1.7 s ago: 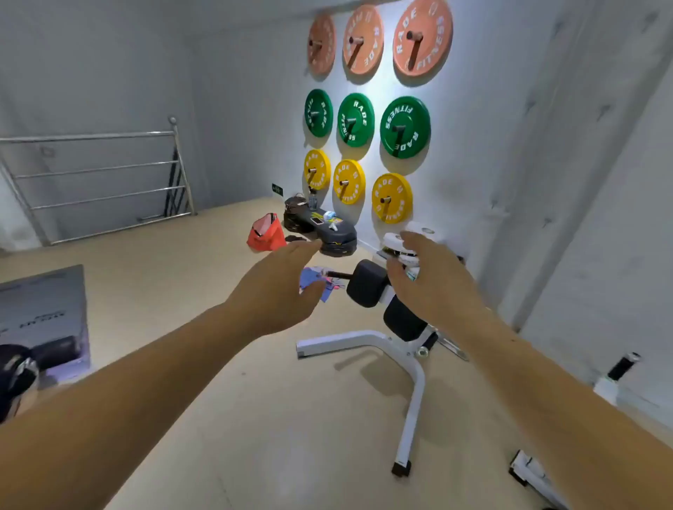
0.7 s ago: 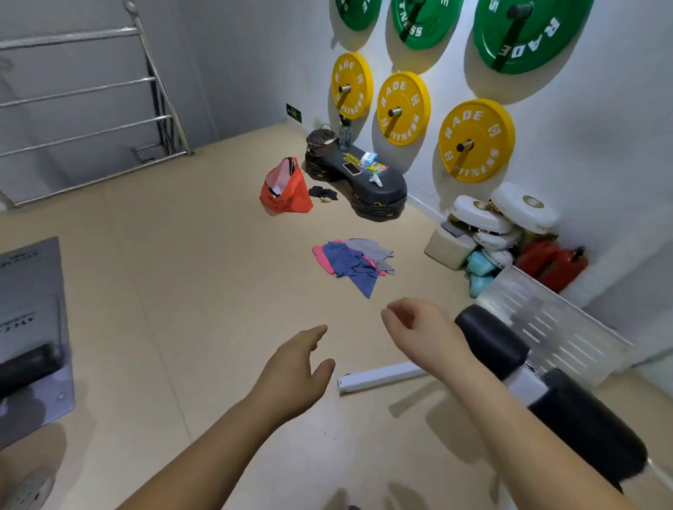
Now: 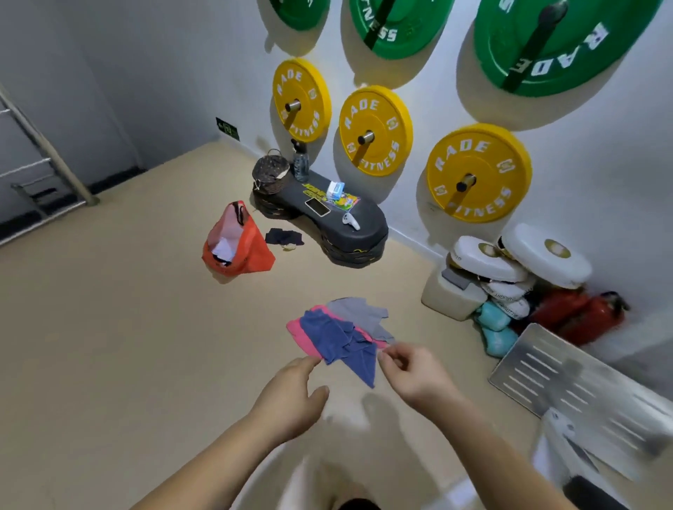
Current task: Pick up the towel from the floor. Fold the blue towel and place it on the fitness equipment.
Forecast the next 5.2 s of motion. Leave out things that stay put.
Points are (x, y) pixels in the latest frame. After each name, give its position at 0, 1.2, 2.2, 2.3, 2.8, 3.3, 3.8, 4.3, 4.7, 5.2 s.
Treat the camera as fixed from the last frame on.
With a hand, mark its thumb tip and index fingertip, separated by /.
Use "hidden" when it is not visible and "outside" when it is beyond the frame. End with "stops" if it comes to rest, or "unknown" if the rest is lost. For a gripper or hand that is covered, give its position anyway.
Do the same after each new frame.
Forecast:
blue towel: (327, 334) (330, 336) (348, 242) (354, 224) (368, 218) (383, 293) outside outside outside outside
blue towel: (361, 359) (361, 359) (342, 274) (344, 256) hidden hidden hidden hidden hidden hidden
pink towel: (303, 334) (303, 334) (354, 249) (359, 228) (389, 189) (443, 260) outside outside hidden hidden
gray towel: (362, 315) (352, 305) (367, 253) (374, 232) (375, 221) (379, 315) outside hidden hidden hidden
left hand: (324, 386)/(321, 356) (326, 320)/(308, 318) (360, 238)/(359, 236) (363, 218)/(364, 220) (373, 171)/(384, 186) (413, 230)/(421, 231) outside outside unknown
right hand: (386, 356)/(399, 372) (343, 313)/(355, 306) (359, 237)/(363, 245) (363, 220)/(370, 229) (368, 191)/(388, 198) (403, 288)/(431, 290) outside unknown

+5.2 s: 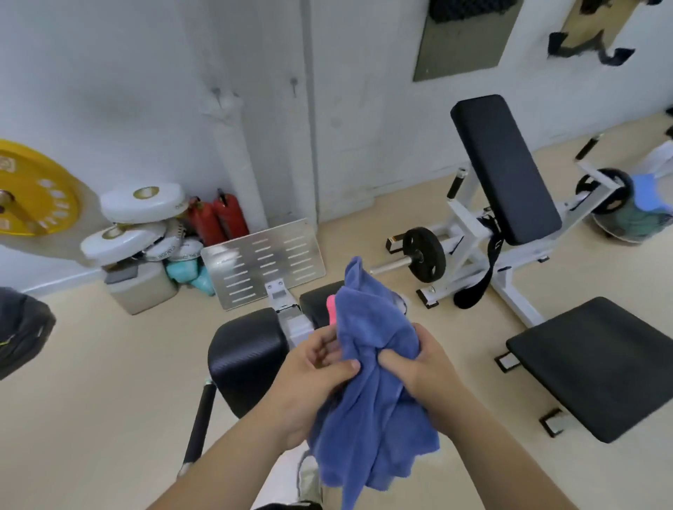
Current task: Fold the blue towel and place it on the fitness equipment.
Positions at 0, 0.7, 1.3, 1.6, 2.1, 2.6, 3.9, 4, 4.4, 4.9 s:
blue towel: (366, 384) (346, 294) (345, 293) (331, 263) (318, 247) (289, 273) (243, 263) (246, 259) (264, 248) (257, 242)
blue towel: hidden hidden hidden (374, 308) (362, 294) stops
pink towel: (331, 309) (308, 267) (317, 299) stops
gray towel: (399, 303) hidden hidden hidden (368, 262) hidden hidden hidden hidden hidden
left hand: (356, 368)/(360, 340) (344, 292)/(337, 288) (334, 287)/(335, 289) (300, 229)/(303, 230) (289, 202)/(291, 203) (262, 216)/(273, 210) (226, 206)/(227, 190) (224, 208)/(218, 192) (269, 248)/(262, 231) (235, 237)/(232, 239)
right hand: (379, 358)/(386, 344) (343, 283)/(351, 275) (357, 287)/(353, 277) (347, 291)/(351, 267) (342, 299)/(335, 291) (294, 251)/(281, 238) (239, 222)/(213, 195) (235, 222)/(215, 201) (241, 167)/(238, 173) (279, 169)/(280, 172)

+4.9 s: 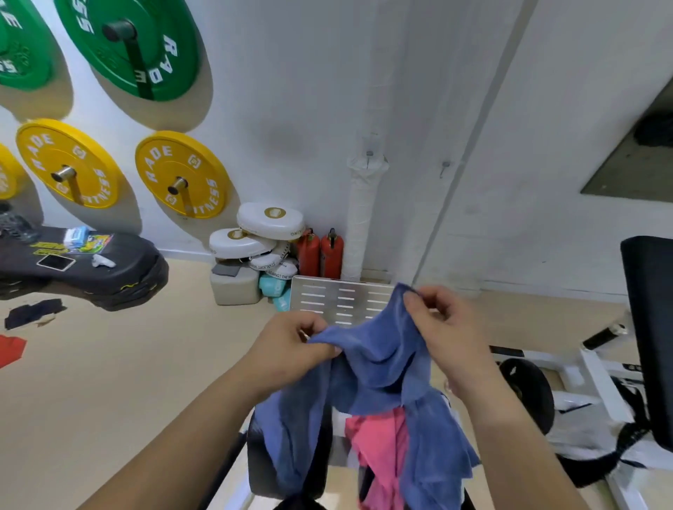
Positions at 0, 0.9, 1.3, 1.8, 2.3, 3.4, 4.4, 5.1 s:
blue towel: (352, 368) (369, 373) (393, 375) (371, 396) (416, 413) (395, 391) (397, 366) (398, 365)
left hand: (332, 347)/(328, 348) (309, 383)/(306, 388) (302, 391)/(305, 399) (371, 354)/(374, 361) (394, 370)/(410, 381) (392, 351)/(401, 361) (318, 309)/(334, 312) (337, 323)/(353, 324)
right hand: (408, 298)/(407, 303) (436, 308)/(440, 311) (482, 327)/(485, 334) (398, 355)/(400, 359) (425, 373)/(426, 376) (415, 383)/(395, 343) (473, 369)/(469, 379) (479, 360)/(479, 354)

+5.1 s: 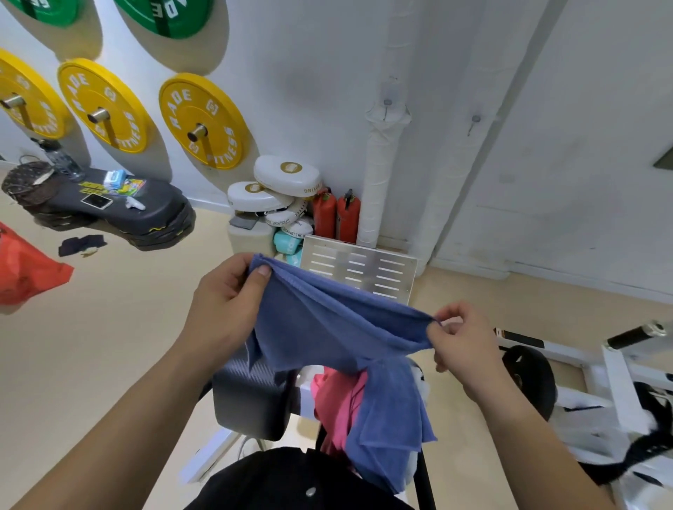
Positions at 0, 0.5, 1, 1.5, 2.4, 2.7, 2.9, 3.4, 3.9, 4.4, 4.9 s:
blue towel: (331, 321) (315, 319) (282, 284) (245, 281) (229, 384) (247, 365) (251, 363) (244, 364) (237, 358) (245, 354) (246, 356)
left hand: (261, 264)/(276, 267) (234, 261)/(250, 264) (198, 244)/(214, 243) (171, 255)/(185, 254) (152, 371)/(163, 378) (193, 327)/(194, 336) (208, 319)/(205, 333) (219, 338)/(224, 350) (223, 332)/(227, 334) (228, 353)/(245, 350) (222, 360)/(230, 341)
right hand: (437, 331)/(437, 324) (420, 316)/(405, 303) (380, 282)/(375, 275) (336, 297)/(330, 286) (307, 416)/(301, 418) (321, 375)/(317, 380) (326, 362)/(320, 368) (264, 364)/(281, 349) (262, 364)/(277, 341) (259, 346)/(249, 349) (256, 347)/(251, 344)

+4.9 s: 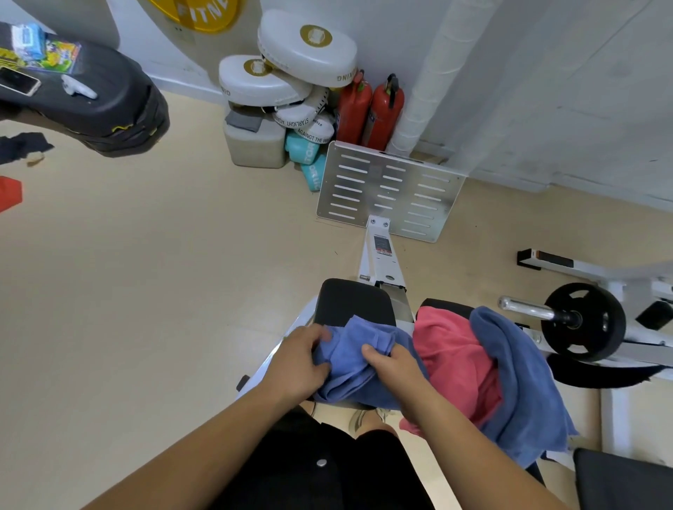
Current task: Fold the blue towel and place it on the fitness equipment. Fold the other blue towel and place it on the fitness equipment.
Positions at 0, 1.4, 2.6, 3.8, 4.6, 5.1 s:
blue towel: (357, 360) (330, 356) (374, 369) (358, 362) (362, 356) (358, 364)
left hand: (327, 365)/(329, 338) (293, 336)/(285, 342) (354, 353)/(338, 340) (332, 331)/(329, 315) (374, 375)/(376, 342) (432, 374)/(427, 354)
right hand: (368, 347)/(362, 345) (352, 362)/(355, 329) (400, 366)/(413, 378) (389, 347)/(395, 323) (411, 375)/(413, 349) (513, 384)/(505, 369)

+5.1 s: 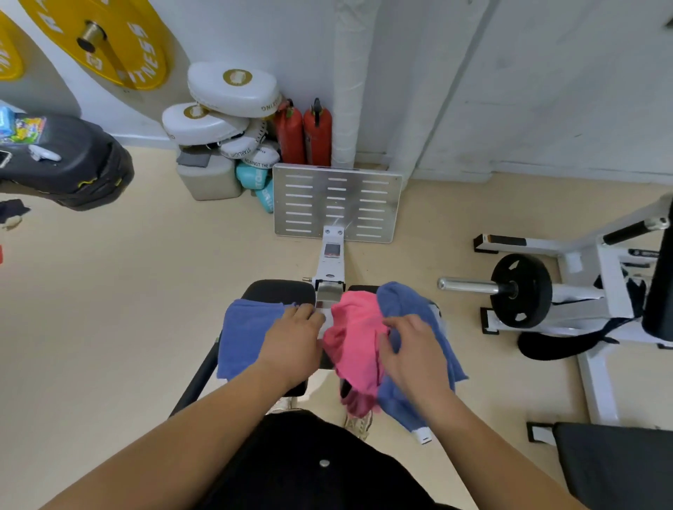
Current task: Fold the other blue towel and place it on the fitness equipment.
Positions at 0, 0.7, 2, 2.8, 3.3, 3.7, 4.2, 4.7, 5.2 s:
blue towel: (415, 347) (428, 357) (488, 305) (479, 370) (469, 315) (468, 351) (476, 370) (469, 374) (468, 322)
left hand: (318, 339)/(318, 324) (460, 397)/(445, 356) (411, 310)/(386, 313) (485, 343)/(511, 323) (418, 278)/(435, 262) (473, 341)/(484, 316) (486, 355)/(518, 350) (488, 360)/(506, 342) (541, 260)/(574, 264)
right hand: (383, 334)/(380, 323) (453, 344)/(460, 347) outside (513, 340)/(500, 344) (562, 336)/(576, 348) (507, 338)/(490, 344) (508, 349)/(505, 348) (508, 372)/(501, 361) (534, 350)/(511, 307)

